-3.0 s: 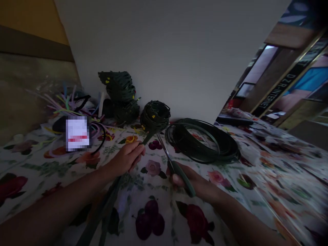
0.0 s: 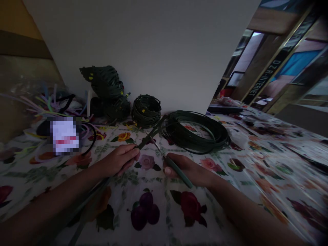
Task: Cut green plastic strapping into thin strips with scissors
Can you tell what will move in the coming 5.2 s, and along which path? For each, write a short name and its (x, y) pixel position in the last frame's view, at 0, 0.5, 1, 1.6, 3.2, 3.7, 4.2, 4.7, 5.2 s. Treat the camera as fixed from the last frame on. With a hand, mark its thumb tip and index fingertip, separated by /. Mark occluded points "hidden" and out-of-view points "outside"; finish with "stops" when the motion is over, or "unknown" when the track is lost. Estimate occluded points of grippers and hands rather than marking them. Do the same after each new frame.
green-handled scissors: (169, 161) (167, 162) (168, 164) (169, 167) (159, 170) (160, 167) stops
green plastic strap: (128, 159) (129, 161) (132, 162) (132, 163) (115, 172) (103, 156) (120, 147) (120, 143) (121, 143)
thin green plastic strip: hidden hidden hidden (155, 133) (127, 181) (117, 160) (112, 157) stops
left hand: (140, 149)/(136, 160) (142, 150)/(137, 162) (145, 153)/(139, 165) (144, 154)/(138, 166) (119, 130)/(115, 134) (92, 116)/(99, 122) (103, 121)/(104, 123) (102, 131)/(103, 125) (105, 127)/(102, 124)

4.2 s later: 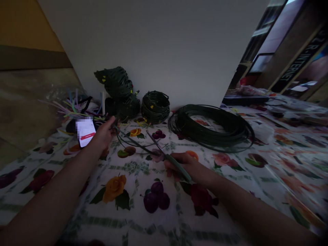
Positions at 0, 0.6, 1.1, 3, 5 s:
green-handled scissors: (168, 157) (167, 157) (167, 157) (176, 152) (190, 155)
green plastic strap: (132, 141) (132, 138) (133, 138) (104, 163) (164, 146)
thin green plastic strip: (126, 150) (124, 148) (124, 149) (129, 138) (129, 138)
left hand: (117, 119)/(117, 120) (116, 127)/(116, 122) (118, 124)/(116, 122) (116, 96)/(125, 87) (170, 145)/(166, 145)
right hand: (162, 162)/(166, 169) (163, 160)/(166, 169) (163, 161)/(167, 169) (165, 166)/(167, 163) (264, 136)/(271, 138)

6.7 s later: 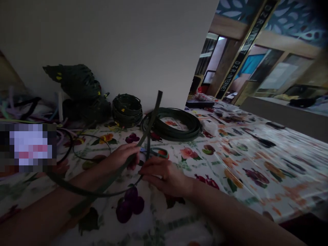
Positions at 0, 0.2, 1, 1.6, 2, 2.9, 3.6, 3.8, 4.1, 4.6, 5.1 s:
green plastic strap: (123, 167) (125, 176) (133, 168) (166, 197) (140, 195) (138, 164) (152, 157) (148, 159) (150, 158) stops
green plastic strap: (131, 187) (140, 170) (152, 169) (160, 189) (161, 194) (144, 148) (157, 121) (157, 122) (159, 123) (163, 126) (162, 126)
left hand: (144, 147)/(139, 160) (148, 157)/(141, 164) (143, 165)/(137, 174) (148, 163)/(153, 168) (145, 161)/(148, 165) (145, 162)/(146, 163) (157, 172)/(152, 181) (152, 167)/(149, 176) (151, 166)/(148, 172) (151, 171)/(148, 184) (152, 173)/(146, 183)
right hand: (145, 178)/(138, 177) (149, 168)/(143, 168) (134, 141)/(127, 139) (121, 142)/(114, 134) (109, 147)/(109, 134) (140, 144)/(134, 149) (150, 136)/(144, 138) (146, 150)/(139, 152) (149, 147)/(143, 148) (153, 139)/(149, 141) (152, 141)/(148, 143)

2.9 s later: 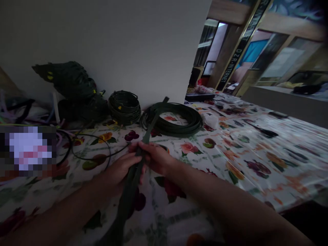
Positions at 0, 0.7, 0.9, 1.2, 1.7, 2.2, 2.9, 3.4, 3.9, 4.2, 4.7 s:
green plastic strap: (137, 163) (152, 155) (148, 157) (149, 156) (150, 153) (150, 154) (149, 155) (149, 155) (150, 155) (149, 158) (139, 157)
green plastic strap: (143, 146) (154, 118) (155, 118) (157, 119) (161, 122) (160, 123) (159, 122) (159, 123) (160, 122) (157, 126) (141, 143)
left hand: (145, 159)/(145, 160) (157, 170)/(153, 178) (152, 164)/(149, 174) (150, 164)/(148, 169) (151, 168)/(149, 181) (152, 170)/(146, 180) (151, 171)/(145, 183) (151, 172)/(145, 183) (151, 171)/(144, 183) (154, 176)/(146, 188) (139, 144)/(139, 154)
right hand: (139, 141)/(133, 147) (148, 134)/(143, 136) (145, 148)/(138, 150) (148, 145)/(141, 146) (151, 136)/(148, 138) (150, 139)/(147, 140) (149, 137)/(147, 142) (149, 137)/(146, 141) (149, 136)/(147, 141) (147, 139)/(146, 145) (133, 161)/(132, 169)

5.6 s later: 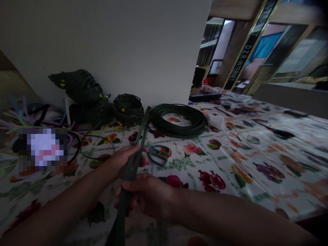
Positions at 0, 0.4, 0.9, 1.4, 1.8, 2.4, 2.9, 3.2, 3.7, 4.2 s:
green plastic strap: (134, 161) (135, 164) (131, 170) (129, 172) (127, 176) (130, 172) (129, 172) (132, 171) (132, 172) (130, 173)
green plastic strap: (139, 154) (141, 154) (140, 152) (140, 148) (138, 150) (139, 151) (140, 151) (138, 148) (137, 150) (133, 147)
left hand: (142, 143)/(147, 149) (140, 156)/(142, 164) (143, 153)/(135, 162) (142, 150)/(134, 158) (142, 151)/(134, 158) (143, 151)/(136, 159) (143, 153)/(136, 158) (140, 157)/(133, 158) (142, 155)/(136, 156) (139, 148)/(141, 154)
right hand: (125, 183)/(120, 192) (124, 177)/(123, 189) (119, 190)/(123, 195) (108, 212)/(115, 219) (108, 213)/(115, 223) (107, 215)/(114, 221) (108, 216)/(113, 224) (109, 210)/(114, 216) (114, 203)/(112, 211) (115, 203)/(112, 202)

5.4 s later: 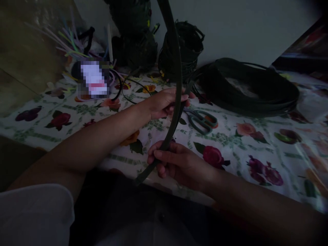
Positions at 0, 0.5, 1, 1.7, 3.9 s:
green plastic strap: (174, 126) (173, 126) (173, 126) (173, 126) (167, 121)
green plastic strap: (178, 98) (177, 99) (178, 98) (177, 99) (172, 116)

